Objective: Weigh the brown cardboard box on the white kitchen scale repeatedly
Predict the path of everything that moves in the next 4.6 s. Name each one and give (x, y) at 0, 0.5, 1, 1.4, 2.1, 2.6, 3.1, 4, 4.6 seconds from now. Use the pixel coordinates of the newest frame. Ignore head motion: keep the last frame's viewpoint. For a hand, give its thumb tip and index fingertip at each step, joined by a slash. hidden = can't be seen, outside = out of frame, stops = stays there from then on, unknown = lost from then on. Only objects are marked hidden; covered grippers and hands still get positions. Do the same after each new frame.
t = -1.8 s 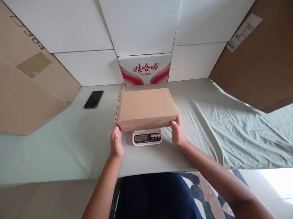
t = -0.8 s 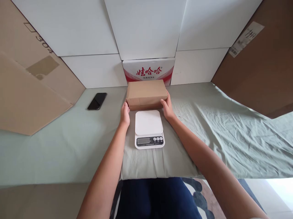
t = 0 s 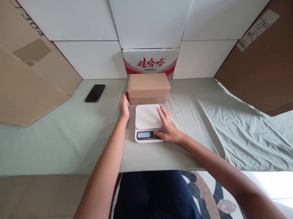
small brown cardboard box: (148, 89) (148, 89) (148, 89) (148, 89) (148, 88) (151, 101) (151, 107) stops
left hand: (123, 94)/(128, 90) (126, 94)/(132, 91) (126, 94)/(132, 92) (126, 94)/(133, 93) (128, 95)/(131, 92) (127, 130)/(128, 112) (125, 130)/(124, 112) (123, 131)/(119, 112) (121, 130)/(118, 112)
right hand: (156, 130)/(159, 106) (160, 97)/(163, 88) (159, 99)/(162, 90) (161, 98)/(163, 88) (159, 100)/(166, 85) (167, 127)/(176, 105) (168, 127)/(175, 107) (178, 121)/(182, 104) (181, 119)/(183, 103)

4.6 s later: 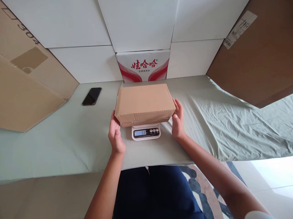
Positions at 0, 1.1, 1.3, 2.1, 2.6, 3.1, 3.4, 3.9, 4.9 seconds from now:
small brown cardboard box: (145, 105) (145, 105) (145, 105) (145, 105) (140, 86) (142, 89) (143, 89) (145, 83) (145, 104)
left hand: (117, 129)/(114, 112) (118, 129)/(115, 112) (119, 128)/(117, 112) (129, 128)/(122, 112) (129, 103)/(126, 91) (129, 103)/(124, 90) (127, 98)/(128, 91) (122, 102)/(126, 96) (112, 125)/(107, 111)
right hand: (173, 115)/(175, 100) (173, 116)/(171, 101) (173, 115)/(171, 101) (170, 113)/(167, 100) (156, 88)/(156, 77) (159, 90)/(161, 84) (159, 92)/(158, 87) (161, 106)/(163, 91) (175, 115)/(178, 101)

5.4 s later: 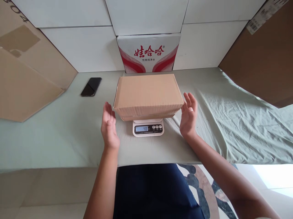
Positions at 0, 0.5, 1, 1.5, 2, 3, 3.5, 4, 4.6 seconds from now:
small brown cardboard box: (148, 97) (148, 97) (148, 97) (148, 97) (149, 97) (146, 70) (147, 81) (148, 81) (146, 79)
left hand: (110, 120)/(107, 104) (110, 120)/(108, 104) (108, 119)/(112, 103) (106, 119)/(117, 102) (108, 121)/(120, 103) (113, 83)/(125, 77) (121, 86)/(130, 84) (119, 86)/(127, 83) (111, 101)/(121, 87)
right hand: (188, 107)/(188, 94) (188, 106)/(185, 95) (186, 105)/(184, 94) (185, 104)/(181, 95) (185, 105)/(178, 94) (165, 83)/(168, 66) (165, 82)/(165, 75) unknown

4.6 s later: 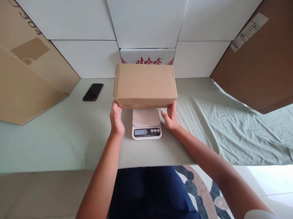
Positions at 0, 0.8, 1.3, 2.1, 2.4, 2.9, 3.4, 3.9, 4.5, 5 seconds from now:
small brown cardboard box: (145, 86) (147, 103) (146, 103) (146, 103) (146, 103) (146, 103) (146, 103) (146, 103) (146, 85) (146, 88)
left hand: (113, 105)/(122, 93) (113, 126)/(122, 110) (104, 124)/(111, 108) (108, 123)/(115, 108) (108, 122)/(115, 107) (108, 121)/(115, 107) (108, 121)/(116, 107) (114, 124)/(122, 110) (119, 93)/(127, 91) (110, 92)/(116, 87)
right hand: (162, 108)/(164, 93) (170, 120)/(171, 107) (187, 106)/(184, 100) (181, 104)/(178, 100) (181, 103)/(177, 100) (180, 102)/(174, 101) (179, 102)/(173, 102) (176, 111)/(171, 99) (159, 93)/(167, 77) (166, 91)/(175, 81)

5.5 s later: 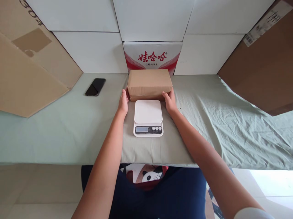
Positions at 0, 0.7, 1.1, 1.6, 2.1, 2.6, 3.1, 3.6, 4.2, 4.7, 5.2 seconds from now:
small brown cardboard box: (150, 85) (148, 76) (153, 99) (150, 101) (149, 100) (149, 101) (149, 101) (149, 101) (149, 101) (151, 101) (151, 80)
left hand: (121, 88)/(130, 86) (120, 91)/(128, 86) (122, 125)/(126, 104) (118, 122)/(127, 107) (118, 122)/(126, 106) (110, 122)/(113, 103) (107, 120)/(117, 104) (107, 118)/(116, 105) (109, 117)/(121, 104) (118, 124)/(126, 106) (127, 87)/(131, 82)
right hand: (162, 91)/(165, 82) (162, 95)/(170, 76) (171, 115)/(181, 94) (169, 119)/(178, 97) (169, 118)/(178, 97) (181, 112)/(186, 95) (193, 102)/(190, 94) (192, 100)/(185, 95) (186, 100)/(179, 95) (178, 115)/(177, 100) (166, 90)/(172, 75)

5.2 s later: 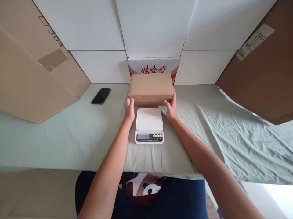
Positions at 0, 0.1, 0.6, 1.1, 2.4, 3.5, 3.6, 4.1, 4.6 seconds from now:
small brown cardboard box: (151, 89) (150, 91) (151, 93) (152, 92) (150, 108) stops
left hand: (129, 95)/(133, 91) (130, 96)/(134, 93) (128, 96)/(134, 93) (131, 97)/(136, 95) (123, 129)/(127, 114) (119, 128)/(124, 112) stops
right hand: (165, 98)/(171, 85) (164, 100)/(168, 87) (164, 100)/(167, 89) (162, 102)/(166, 91) (167, 125)/(173, 106) (172, 122)/(177, 106) stops

